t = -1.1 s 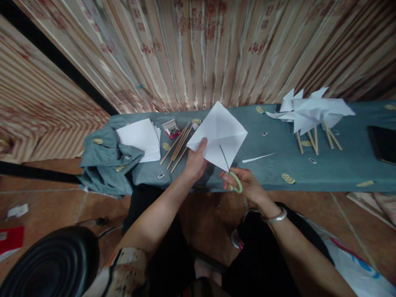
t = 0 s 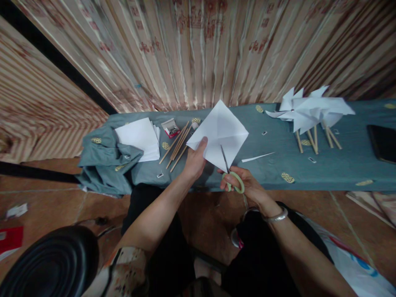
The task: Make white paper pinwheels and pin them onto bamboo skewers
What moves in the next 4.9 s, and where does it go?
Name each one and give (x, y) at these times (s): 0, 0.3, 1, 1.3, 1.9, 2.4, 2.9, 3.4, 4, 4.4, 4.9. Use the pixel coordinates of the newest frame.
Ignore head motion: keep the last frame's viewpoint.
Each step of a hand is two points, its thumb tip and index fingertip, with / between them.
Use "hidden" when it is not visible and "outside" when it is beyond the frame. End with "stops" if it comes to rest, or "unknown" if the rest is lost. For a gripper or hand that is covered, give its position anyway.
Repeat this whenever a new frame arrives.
creased white paper square: (219, 135) (220, 136) (219, 135) (219, 135) (218, 136) (209, 131) (222, 157) (238, 161) (230, 145) (223, 143) (202, 127)
green-handled scissors: (230, 172) (230, 173) (229, 172) (229, 172) (228, 172) (229, 178) (277, 160) (276, 161) (261, 156) (257, 155) (225, 178)
left hand: (208, 136)/(206, 132) (210, 137)/(207, 132) (208, 137)/(206, 134) (208, 137)/(207, 134) (208, 136)/(207, 134) (197, 133)/(195, 126) (212, 151)/(212, 149) (210, 147)/(224, 155) (223, 153)/(219, 146) (226, 158)/(218, 147) (209, 143)/(203, 138)
right hand: (223, 176)/(220, 177) (223, 175)/(223, 179) (221, 176)/(220, 179) (221, 175)/(221, 180) (220, 176)/(223, 182) (226, 184)/(223, 188) (256, 169)/(261, 160) (255, 168)/(261, 161) (242, 158)/(248, 153) (239, 159)/(245, 157) (215, 180)/(214, 180)

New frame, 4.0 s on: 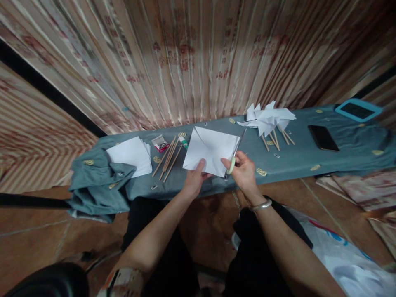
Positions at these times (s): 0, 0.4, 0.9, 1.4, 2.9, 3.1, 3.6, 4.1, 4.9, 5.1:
creased white paper square: (211, 151) (205, 150) (187, 140) (192, 141) (191, 141) (191, 141) (191, 141) (191, 141) (194, 144) (197, 145)
green-handled scissors: (235, 157) (231, 156) (210, 178) (205, 181) (205, 180) (204, 180) (204, 180) stops
left hand: (206, 158)/(203, 153) (209, 161)/(202, 154) (194, 151)/(189, 148) (198, 152)/(194, 149) (198, 151)/(193, 148) (198, 151)/(193, 149) (198, 151)/(193, 149) (192, 152)/(190, 149) (196, 155)/(195, 152) (197, 156)/(196, 153)
right hand: (221, 160)/(225, 156) (218, 160)/(223, 159) (202, 180)/(203, 182) (197, 183)/(198, 189) (196, 184)/(199, 190) (196, 184)/(199, 190) (195, 185)/(201, 190) (196, 186)/(201, 190) (197, 184)/(202, 188) (197, 183)/(203, 187)

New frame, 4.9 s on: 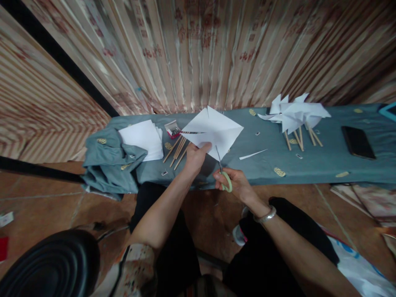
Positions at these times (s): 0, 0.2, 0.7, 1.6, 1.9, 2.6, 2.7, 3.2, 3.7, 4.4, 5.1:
creased white paper square: (212, 132) (215, 134) (215, 135) (219, 138) (218, 138) (217, 138) (217, 138) (215, 136) (210, 137) (225, 147) (223, 131)
green-handled scissors: (222, 172) (223, 171) (223, 170) (225, 168) (225, 168) (225, 168) (225, 168) (223, 171) (256, 156) (266, 150) (258, 143)
left hand: (213, 145)/(211, 141) (214, 146)/(212, 142) (215, 147)/(213, 142) (217, 150)/(215, 149) (218, 150)/(215, 149) (218, 151)/(216, 152) (218, 151)/(215, 152) (214, 148)/(211, 146) (206, 150)/(204, 143) (218, 153)/(218, 152) (223, 141)/(218, 137)
right hand: (212, 176)/(215, 180) (213, 174)/(216, 179) (212, 174)/(216, 178) (214, 172)/(217, 178) (214, 171)/(218, 179) (214, 171)/(218, 179) (214, 172)/(218, 178) (213, 174)/(216, 181) (243, 158)/(242, 161) (249, 154)/(251, 150) (241, 143)/(244, 142)

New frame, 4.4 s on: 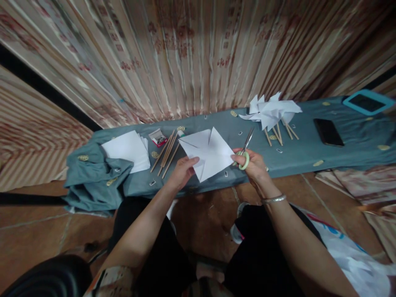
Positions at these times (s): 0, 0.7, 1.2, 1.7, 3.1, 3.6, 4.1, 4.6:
creased white paper square: (207, 152) (204, 136) (191, 133) (188, 133) (190, 136) (190, 135) (194, 138) (196, 138)
green-handled scissors: (245, 150) (237, 145) (222, 158) (214, 174) stops
left hand: (200, 159)/(202, 158) (205, 147)/(200, 142) (181, 137)/(180, 136) (177, 138)/(178, 138) (179, 139)/(180, 139) (178, 139)/(180, 139) (182, 141)/(184, 140) (183, 143)/(186, 139)
right hand: (230, 156)/(233, 152) (221, 146)/(225, 145) (210, 160)/(213, 160) (206, 178)/(203, 180) stops

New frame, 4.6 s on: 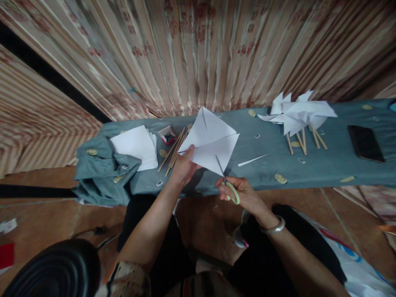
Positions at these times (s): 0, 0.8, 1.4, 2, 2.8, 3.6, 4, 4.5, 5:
creased white paper square: (209, 141) (213, 145) (214, 145) (216, 147) (215, 147) (199, 141) (216, 152) (216, 156) (217, 157)
green-handled scissors: (226, 181) (228, 181) (228, 181) (228, 181) (228, 181) (231, 182) (260, 161) (255, 152) (254, 152)
left hand: (195, 145)/(198, 141) (199, 147)/(202, 141) (200, 148)/(201, 142) (201, 149)/(202, 145) (202, 150)/(204, 146) (188, 145)/(188, 141) (205, 153)/(206, 152) (213, 163)/(207, 153) (199, 175)/(199, 161)
right hand: (217, 188)/(216, 189) (217, 187)/(218, 189) (216, 187)/(220, 190) (217, 185)/(218, 190) (216, 185)/(220, 191) (225, 187)/(230, 187) (255, 166)/(262, 157) (253, 159)/(257, 152) (256, 157)/(260, 155)

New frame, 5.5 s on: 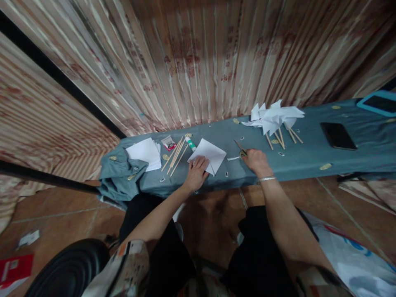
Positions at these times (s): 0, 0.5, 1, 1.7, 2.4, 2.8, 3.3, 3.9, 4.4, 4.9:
green and white glue stick: (191, 144) (191, 144) (196, 146) (207, 148) (216, 153) (222, 150) (227, 146) (226, 149) (226, 152) (225, 155)
white glue stick cap: hidden hidden hidden (198, 151) (199, 152) (203, 151) (188, 158) stops
left hand: (207, 172)/(209, 161) (211, 172)/(211, 162) (216, 179)/(213, 164) (186, 148)/(178, 136) (205, 156)/(204, 147) (206, 155)/(205, 148) (188, 161)/(191, 153) (195, 160)/(200, 152) (215, 176)/(216, 165) (216, 177)/(217, 166)
right hand: (244, 156)/(247, 156) (233, 164)/(231, 159) (195, 152)/(196, 145) (195, 147)/(196, 146) (211, 147)/(210, 147) (217, 141)/(218, 144) (222, 138)/(223, 143) (220, 141)/(218, 144) (214, 149)/(216, 147) (211, 153)/(214, 150)

